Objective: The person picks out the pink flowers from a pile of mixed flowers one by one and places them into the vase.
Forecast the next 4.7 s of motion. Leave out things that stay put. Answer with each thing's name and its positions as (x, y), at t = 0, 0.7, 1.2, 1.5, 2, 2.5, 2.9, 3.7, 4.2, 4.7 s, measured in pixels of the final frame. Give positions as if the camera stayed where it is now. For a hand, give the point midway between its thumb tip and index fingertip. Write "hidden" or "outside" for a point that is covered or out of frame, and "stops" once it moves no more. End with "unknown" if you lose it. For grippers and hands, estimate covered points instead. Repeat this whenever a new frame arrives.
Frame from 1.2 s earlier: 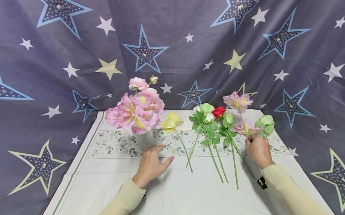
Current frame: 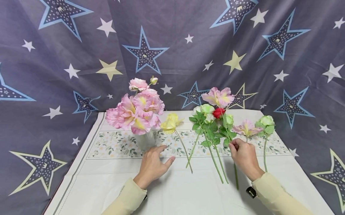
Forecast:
pink and yellow iris flower: (218, 99) (207, 100) (201, 101) (196, 103) (188, 109) (178, 115) (174, 121) (172, 122) (166, 120) (148, 108)
left hand: (167, 151) (169, 151) (171, 150) (173, 149) (177, 148) (182, 142) (181, 140) (176, 138) (164, 131) (146, 127)
right hand: (224, 144) (215, 150) (209, 152) (205, 155) (199, 160) (193, 164) (191, 166) (193, 160) (199, 153) (199, 153)

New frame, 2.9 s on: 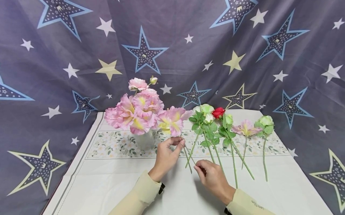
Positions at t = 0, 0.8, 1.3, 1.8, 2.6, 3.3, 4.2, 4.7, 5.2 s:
pink and yellow iris flower: (174, 121) (172, 122) (166, 120) (147, 108) (129, 96) (125, 95) (138, 98) (144, 101) (143, 105)
left hand: (180, 140) (175, 138) (164, 131) (146, 127) (130, 117) (127, 115) (137, 114) (138, 116) (140, 117)
right hand: (191, 166) (192, 160) (198, 153) stops

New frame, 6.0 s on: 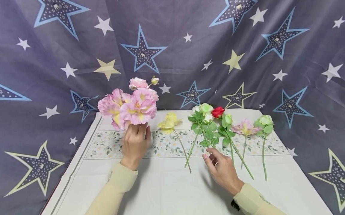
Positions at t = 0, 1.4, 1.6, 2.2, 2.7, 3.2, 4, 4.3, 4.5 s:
left hand: (143, 125) (161, 145) (161, 147) (161, 151) (163, 153) stops
right hand: (200, 153) (206, 149) (208, 149) (216, 145) (226, 142) (237, 143) (240, 153) stops

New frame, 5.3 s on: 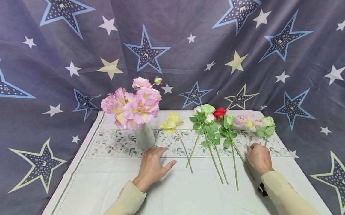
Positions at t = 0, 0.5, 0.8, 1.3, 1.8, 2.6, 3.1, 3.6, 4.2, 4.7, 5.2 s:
pink and yellow iris flower: (249, 122) (246, 113) (242, 111) (234, 110) (223, 111) (205, 115) (197, 118) (189, 120) (181, 123) (179, 126) (176, 127)
left hand: (167, 154) (167, 155) (167, 154) (168, 153) (170, 153) (175, 152) (179, 152) (184, 149) (188, 145) (187, 147) (183, 146)
right hand: (243, 149) (240, 144) (235, 143) (227, 143) (218, 145) (206, 149) (200, 151) (194, 153) (189, 156) stops

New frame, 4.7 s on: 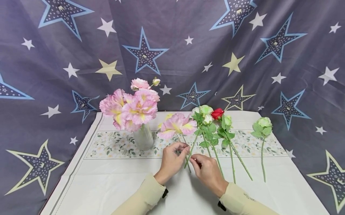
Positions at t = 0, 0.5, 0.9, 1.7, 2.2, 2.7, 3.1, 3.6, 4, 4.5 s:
pink and yellow iris flower: (177, 127) (175, 127) (172, 127) (166, 130) (158, 129) (142, 123) (134, 117) (128, 111) (127, 110) (131, 110)
left hand: (185, 147) (181, 146) (175, 146) (167, 143) (159, 142) (144, 141) (139, 128) (132, 121) (130, 118) (131, 121)
right hand: (186, 158) (187, 156) (193, 152) (202, 149) (206, 148) stops

